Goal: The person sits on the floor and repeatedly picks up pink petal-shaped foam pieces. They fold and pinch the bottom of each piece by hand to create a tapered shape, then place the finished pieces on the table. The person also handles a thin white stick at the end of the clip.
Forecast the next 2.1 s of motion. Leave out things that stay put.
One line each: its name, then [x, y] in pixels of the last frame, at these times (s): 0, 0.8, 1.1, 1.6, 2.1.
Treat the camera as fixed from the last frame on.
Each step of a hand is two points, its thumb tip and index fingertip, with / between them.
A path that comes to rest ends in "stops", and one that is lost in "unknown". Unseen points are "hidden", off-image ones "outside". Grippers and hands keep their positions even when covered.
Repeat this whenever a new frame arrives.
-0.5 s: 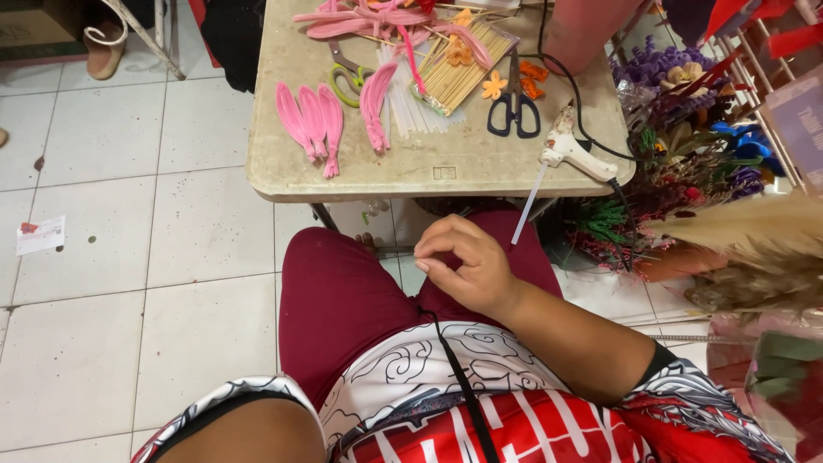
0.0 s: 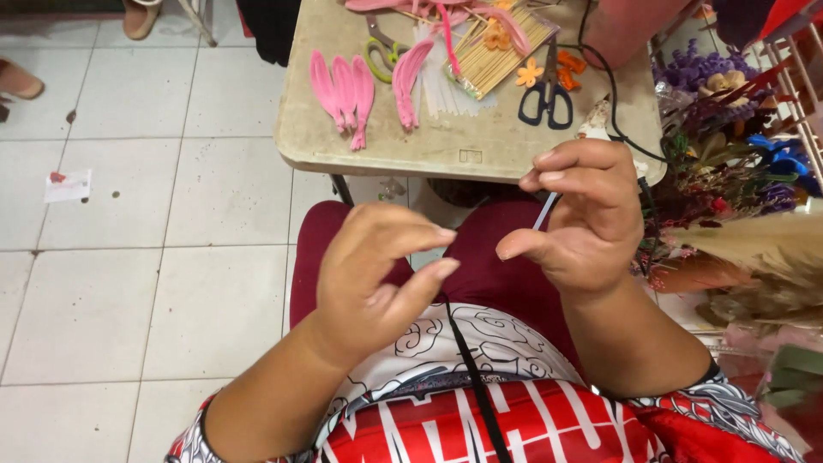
left hand: [422, 259]/[420, 244] [475, 233]/[483, 234] [473, 227]/[475, 228] [474, 267]/[476, 209] [484, 303]/[488, 234]
right hand: [501, 254]/[548, 184] [497, 237]/[542, 179] [494, 231]/[532, 176] [452, 246]/[449, 236] [450, 257]/[441, 245]

